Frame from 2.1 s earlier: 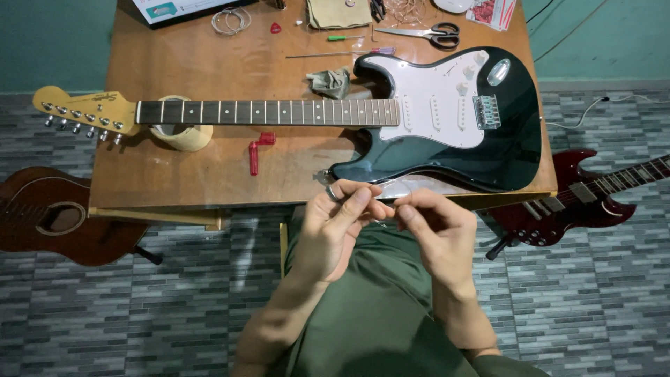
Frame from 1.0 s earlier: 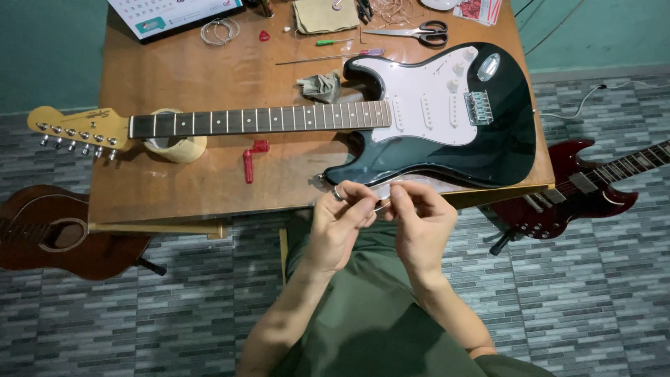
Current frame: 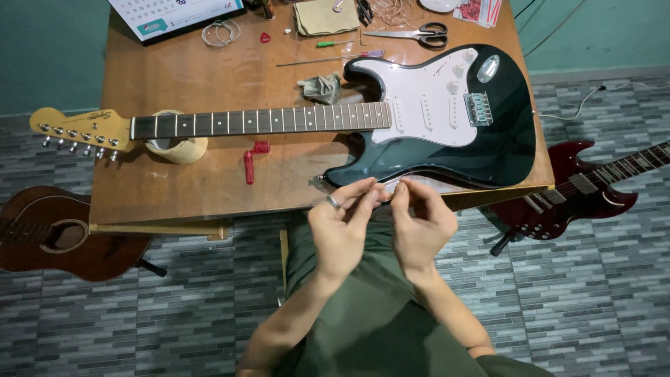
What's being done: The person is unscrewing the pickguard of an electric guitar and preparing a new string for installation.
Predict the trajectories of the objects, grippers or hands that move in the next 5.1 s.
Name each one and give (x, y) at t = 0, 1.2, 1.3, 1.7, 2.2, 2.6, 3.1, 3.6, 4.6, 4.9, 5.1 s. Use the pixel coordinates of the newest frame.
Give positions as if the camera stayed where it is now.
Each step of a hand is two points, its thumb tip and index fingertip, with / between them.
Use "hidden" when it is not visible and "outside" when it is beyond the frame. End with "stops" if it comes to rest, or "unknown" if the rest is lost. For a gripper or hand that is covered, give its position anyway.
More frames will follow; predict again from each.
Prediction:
thin metal guitar string: (389, 182) (396, 182) (392, 182) (382, 178) (386, 173) (402, 175) (401, 179) (374, 165) (408, 192) (417, 188) (432, 197)
left hand: (380, 194)/(377, 182) (364, 203)/(386, 180) (363, 203)/(385, 186) (357, 178)/(366, 175) (353, 189)/(330, 173) (384, 197)/(357, 182) (385, 188)/(384, 178) (362, 179)/(355, 182) (311, 158)/(329, 161) (320, 167)/(331, 168) (374, 225)/(379, 227)
right hand: (403, 184)/(404, 180) (405, 189)/(407, 179) (404, 187)/(404, 176) (400, 180)/(399, 171) (414, 173)/(414, 165) (416, 180)/(419, 176) (409, 179)/(409, 173) (418, 169)/(414, 163) (490, 203)/(489, 203) (499, 196)/(492, 195) (484, 184)/(474, 179)

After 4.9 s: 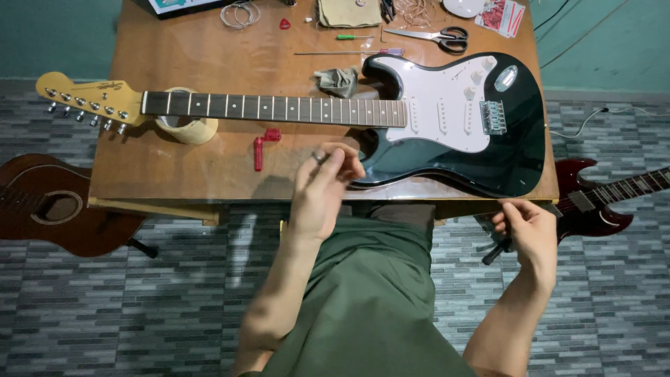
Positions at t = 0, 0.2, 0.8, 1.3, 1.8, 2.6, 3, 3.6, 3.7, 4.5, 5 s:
thin metal guitar string: (429, 188) (443, 198) (401, 213) (419, 204) (426, 184) (364, 187) (370, 187) (379, 184) (381, 182) (401, 216) (405, 214)
left hand: (340, 157)/(352, 159) (390, 220)/(395, 223) (321, 157)/(327, 183) (281, 158)/(309, 162) (338, 179)/(367, 160) (340, 184)/(349, 185) (344, 174)/(355, 178) (351, 179)/(362, 181) (355, 183)/(366, 182) (395, 219)/(388, 211) (393, 234)/(388, 232)
right hand: (506, 203)/(498, 202) (497, 190)/(487, 184) (493, 190)/(483, 182) (561, 221)/(550, 213) (466, 192)/(467, 177) (373, 195)/(379, 177) (387, 203)/(393, 184) (395, 201)/(403, 200) (390, 202)/(403, 201) (401, 219)/(413, 236) (403, 243)/(419, 249)

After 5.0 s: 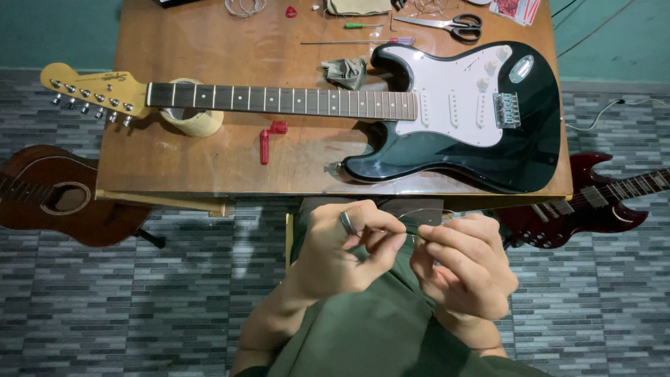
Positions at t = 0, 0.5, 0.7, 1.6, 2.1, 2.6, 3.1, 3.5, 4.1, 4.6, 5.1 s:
thin metal guitar string: (419, 213) (417, 224) (416, 231) (418, 273) (423, 284) (431, 295) (423, 220) (407, 215) (412, 222) (432, 273) (430, 265)
left hand: (405, 233)/(401, 231) (403, 225)/(401, 221) (403, 231)/(401, 225) (400, 265)/(399, 262) (416, 284)/(411, 274) (430, 296)/(418, 288) (423, 302)/(424, 289) (416, 303)/(421, 299) (417, 295)/(420, 284) (430, 274)/(421, 271) (421, 265)/(409, 259)
right hand: (416, 243)/(432, 249) (411, 240)/(421, 247) (415, 246)/(432, 256) (430, 276)/(447, 302) (421, 273)/(444, 306) (433, 271)/(450, 316) (430, 276)/(454, 317) (446, 280)/(452, 318) (440, 297)/(460, 317) (442, 280)/(464, 292) (449, 266)/(466, 273)

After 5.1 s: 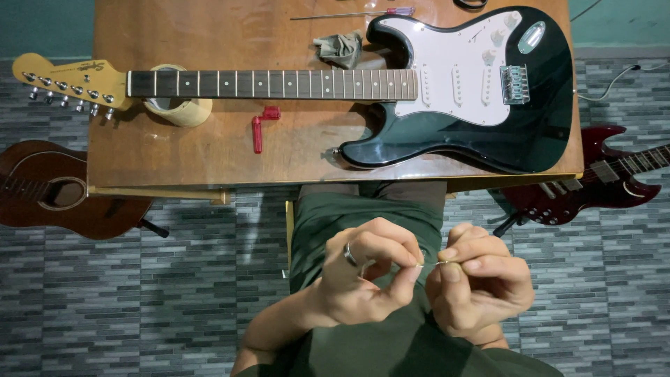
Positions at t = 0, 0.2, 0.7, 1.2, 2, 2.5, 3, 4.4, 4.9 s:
thin metal guitar string: (431, 264) (422, 222) (418, 218) (410, 224) (415, 209) (425, 187) (419, 179) (427, 192) (430, 202)
left hand: (422, 266)/(408, 261) (415, 254)/(407, 251) (390, 211)/(387, 209) (394, 229)/(393, 222) (411, 207)/(411, 202) (428, 211)/(415, 174) (416, 182)/(412, 177) (411, 184)/(414, 183) (414, 190)/(424, 191)
right hand: (451, 264)/(470, 271) (455, 249)/(476, 256) (463, 228)/(460, 229) (414, 239)/(422, 238) (421, 227)/(443, 177) (413, 205)/(422, 187) (423, 185)/(419, 184) (413, 195)/(406, 191) (410, 201)/(406, 196)

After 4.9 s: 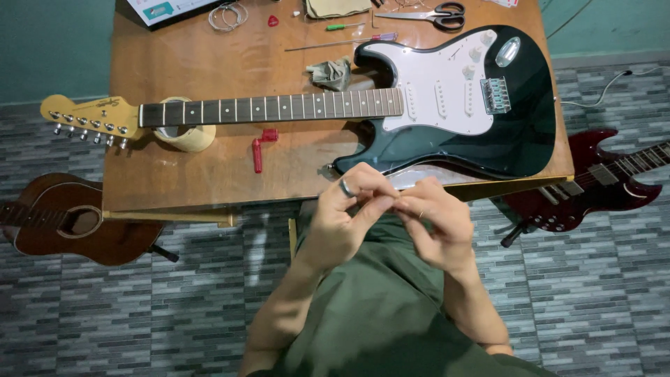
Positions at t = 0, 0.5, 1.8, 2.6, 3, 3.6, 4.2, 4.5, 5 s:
thin metal guitar string: (410, 204) (391, 186) (400, 182) (385, 187) (379, 181) (343, 187) (358, 184) (381, 178) (371, 180)
left hand: (394, 193)/(402, 193) (379, 179)/(385, 172) (384, 179)/(388, 180) (368, 169)/(369, 157) (366, 176)/(374, 155) (336, 177)/(340, 164) (319, 202)/(317, 197) (351, 193)/(359, 178) (353, 187)/(356, 182)
right hand: (394, 205)/(390, 200) (393, 183)/(396, 174) (405, 176)/(420, 170) (391, 185)/(390, 182) (384, 182)/(377, 175) (360, 195)/(346, 185) (398, 176)/(385, 169) stops

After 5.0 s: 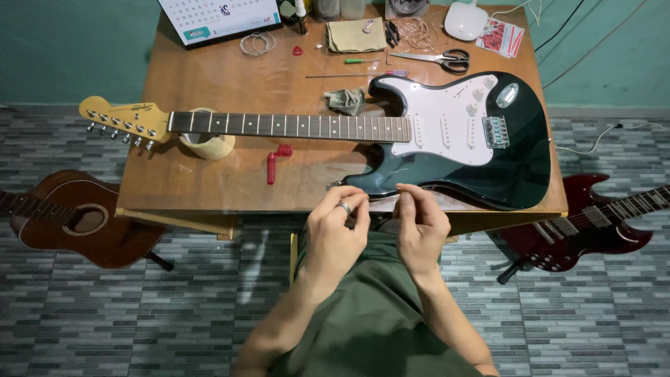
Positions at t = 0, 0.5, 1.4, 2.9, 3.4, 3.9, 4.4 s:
thin metal guitar string: (383, 195) (380, 198) (393, 213) (390, 211) (405, 234) (406, 245) (412, 250)
left hand: (366, 199)/(369, 196) (359, 191)/(358, 173) (364, 193)/(373, 184) (364, 241)/(365, 194) (398, 240)/(400, 236) (410, 260)/(401, 242) (407, 256)/(406, 244)
right hand: (409, 194)/(398, 185) (405, 203)/(396, 193) (422, 192)/(414, 184) (404, 217)/(398, 217) (417, 244)/(412, 231) (413, 249)/(415, 247) (414, 251)/(416, 249)

